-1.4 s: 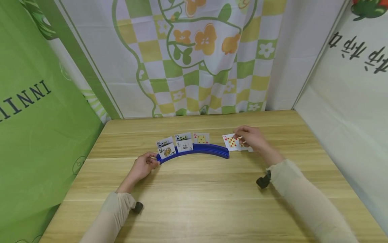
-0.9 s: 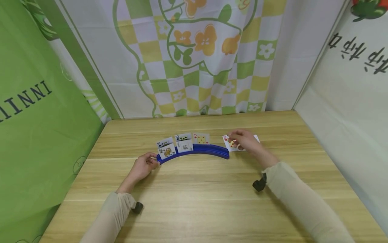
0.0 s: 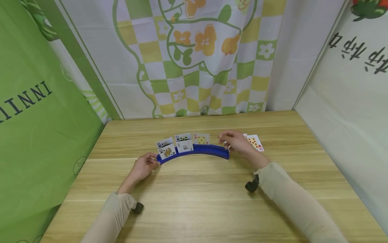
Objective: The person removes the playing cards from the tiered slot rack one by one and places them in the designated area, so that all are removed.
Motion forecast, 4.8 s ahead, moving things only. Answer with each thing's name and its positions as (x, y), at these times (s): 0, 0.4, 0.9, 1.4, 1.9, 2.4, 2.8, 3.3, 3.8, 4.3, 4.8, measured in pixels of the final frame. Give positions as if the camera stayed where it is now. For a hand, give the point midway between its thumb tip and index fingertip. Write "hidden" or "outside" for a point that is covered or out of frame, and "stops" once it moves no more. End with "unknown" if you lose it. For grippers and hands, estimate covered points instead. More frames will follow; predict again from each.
five of diamonds playing card: (202, 139) (202, 139) (202, 139) (202, 140) (202, 140) (203, 137) (206, 138) (211, 138) (217, 137) (224, 135) (232, 134)
right hand: (221, 137) (218, 137) (215, 136) (212, 136) (211, 136) (213, 133) (215, 131) (219, 130) (225, 128) (232, 127) (240, 126)

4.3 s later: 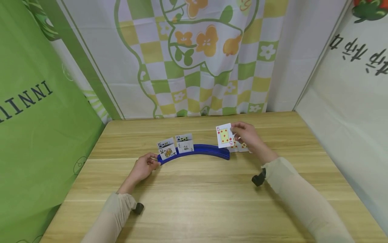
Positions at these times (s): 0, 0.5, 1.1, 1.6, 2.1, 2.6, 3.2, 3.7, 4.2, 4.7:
five of diamonds playing card: (225, 136) (233, 134) (242, 134) (248, 134) (257, 137) (262, 141) stops
right hand: (233, 128) (241, 127) (250, 126) (256, 127) (264, 128) (268, 133) (270, 135) (264, 133) (255, 133) (244, 135)

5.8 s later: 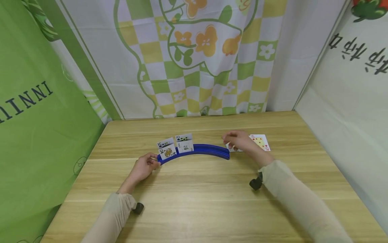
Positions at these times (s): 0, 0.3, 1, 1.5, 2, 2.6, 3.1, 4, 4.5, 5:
black-and-white joker playing card: (186, 147) (186, 147) (186, 147) (186, 147) (186, 147) (186, 147) (186, 148) (190, 148) (194, 147) (199, 145)
right hand: (225, 137) (220, 138) (207, 141) (204, 142) (200, 142) (196, 142) (195, 144) (198, 141) (202, 140) (207, 138)

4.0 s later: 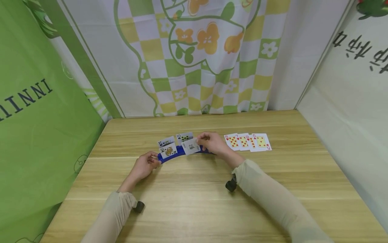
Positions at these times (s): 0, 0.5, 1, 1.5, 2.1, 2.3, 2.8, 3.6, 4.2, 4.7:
black-and-white joker playing card: (191, 146) (195, 146) (200, 144) (207, 144) (214, 144) (217, 144) (225, 146) (240, 147) (241, 155) (240, 157)
right hand: (199, 140) (203, 139) (208, 137) (214, 136) (222, 136) (225, 136) (233, 137) (248, 138) (248, 145) (248, 146)

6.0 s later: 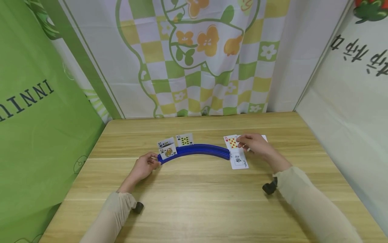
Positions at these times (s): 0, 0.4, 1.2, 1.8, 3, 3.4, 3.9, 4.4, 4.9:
right hand: (240, 140) (235, 138) (222, 137) (214, 137) (201, 135) (198, 135) stops

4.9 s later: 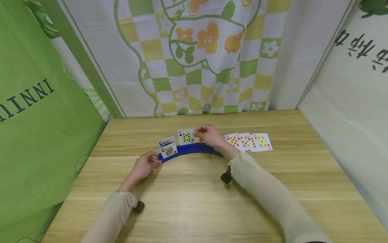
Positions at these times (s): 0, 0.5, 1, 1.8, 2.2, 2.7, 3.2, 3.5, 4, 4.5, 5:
ten of spades playing card: (187, 137) (189, 138) (196, 140) (207, 140) (211, 141) (219, 142) (227, 142) (233, 142) (240, 143) (245, 146) (247, 152)
right hand: (196, 133) (199, 132) (204, 131) (214, 132) (219, 132) (227, 132) (235, 132) (241, 133) (248, 135) (252, 138) (253, 143)

